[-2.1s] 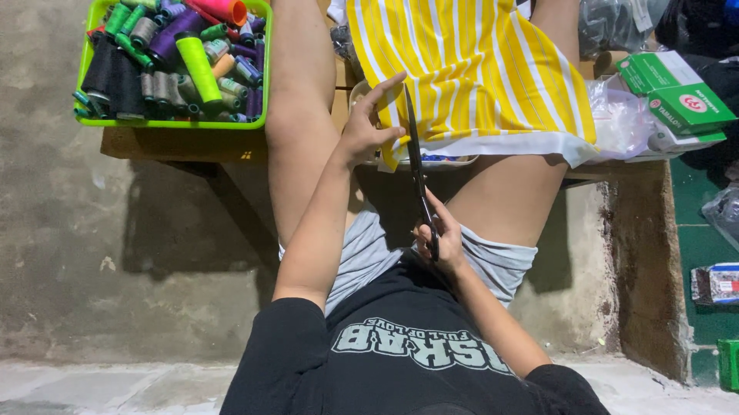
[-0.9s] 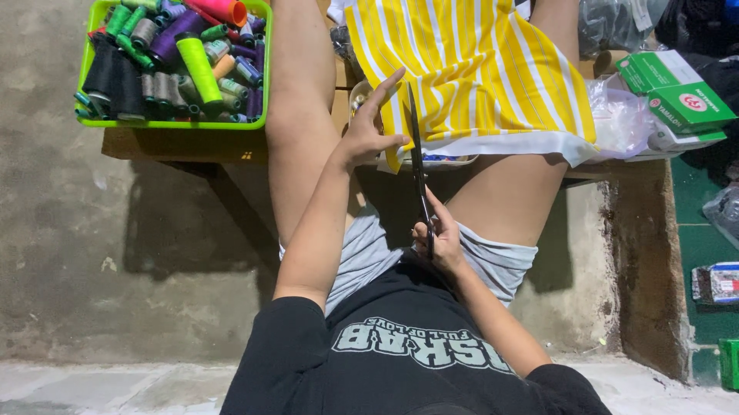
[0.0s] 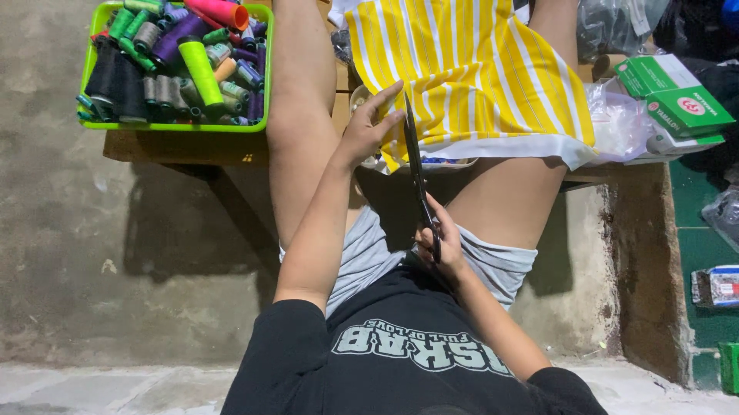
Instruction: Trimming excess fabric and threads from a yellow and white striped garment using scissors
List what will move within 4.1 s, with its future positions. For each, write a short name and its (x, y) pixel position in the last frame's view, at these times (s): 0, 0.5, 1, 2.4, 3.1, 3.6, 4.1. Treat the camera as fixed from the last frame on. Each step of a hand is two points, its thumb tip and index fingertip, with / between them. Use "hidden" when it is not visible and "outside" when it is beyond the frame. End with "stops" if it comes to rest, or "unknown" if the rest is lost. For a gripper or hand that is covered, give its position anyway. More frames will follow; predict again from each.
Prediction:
left hand: (402, 118)/(401, 81) (401, 129)/(399, 77) (408, 142)/(398, 69) (405, 137)/(395, 68) (400, 129)/(394, 71) (405, 137)/(400, 74) (404, 135)/(398, 73)

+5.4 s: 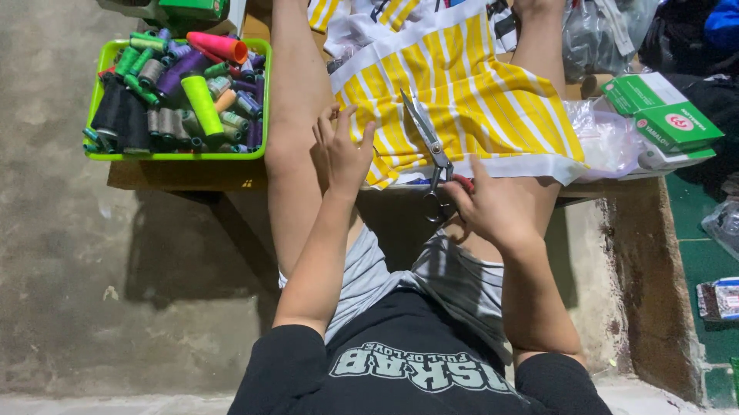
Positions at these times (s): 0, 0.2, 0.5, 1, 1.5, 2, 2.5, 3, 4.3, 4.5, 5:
left hand: (373, 124)/(359, 111) (398, 127)/(398, 116) (419, 140)/(422, 130) (465, 210)/(465, 193) (441, 234)/(434, 211) (440, 212)/(440, 212) (427, 228)/(435, 229) (427, 236)/(427, 223) (373, 185)/(373, 203) (409, 269)/(423, 229) (424, 334)/(439, 302)
right hand: (449, 182)/(472, 155) (460, 163)/(467, 136) (452, 163)/(445, 149) (409, 181)/(412, 139) (397, 189)/(417, 148) (399, 220)/(399, 206) (403, 233)/(408, 225) (395, 251)/(407, 246) (382, 279)/(384, 253) (399, 297)/(399, 268) (399, 311)/(389, 289)

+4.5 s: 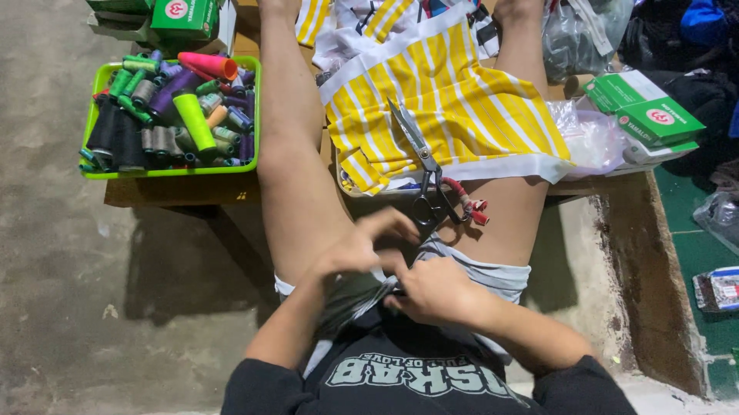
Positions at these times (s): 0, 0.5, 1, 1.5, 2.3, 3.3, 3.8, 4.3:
left hand: (401, 271)/(414, 231) (419, 334)/(435, 302) (443, 293)/(445, 266) (428, 240)/(422, 257) (420, 200)/(422, 201) (435, 245)/(441, 209) (439, 267)/(433, 222) (444, 282)/(442, 240)
right hand: (395, 300)/(394, 271) (395, 313)/(385, 292) (413, 333)/(391, 316) (384, 308)/(393, 302) (444, 224)/(432, 205) (411, 249)/(435, 186) (376, 231)/(374, 198) (459, 278)/(450, 213)

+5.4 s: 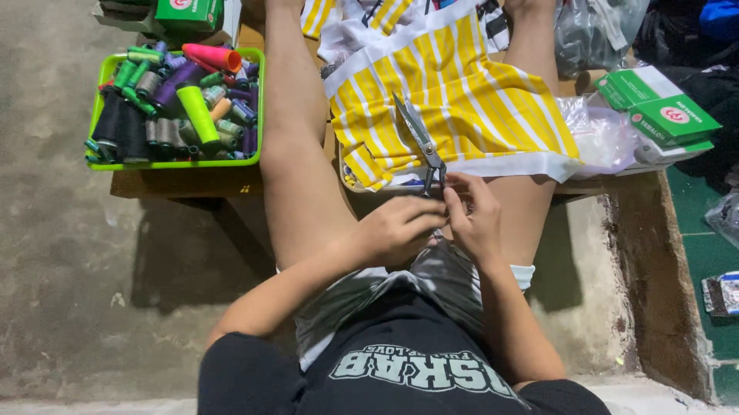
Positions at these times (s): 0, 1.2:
left hand: (434, 238)/(444, 221) (344, 105)/(344, 119)

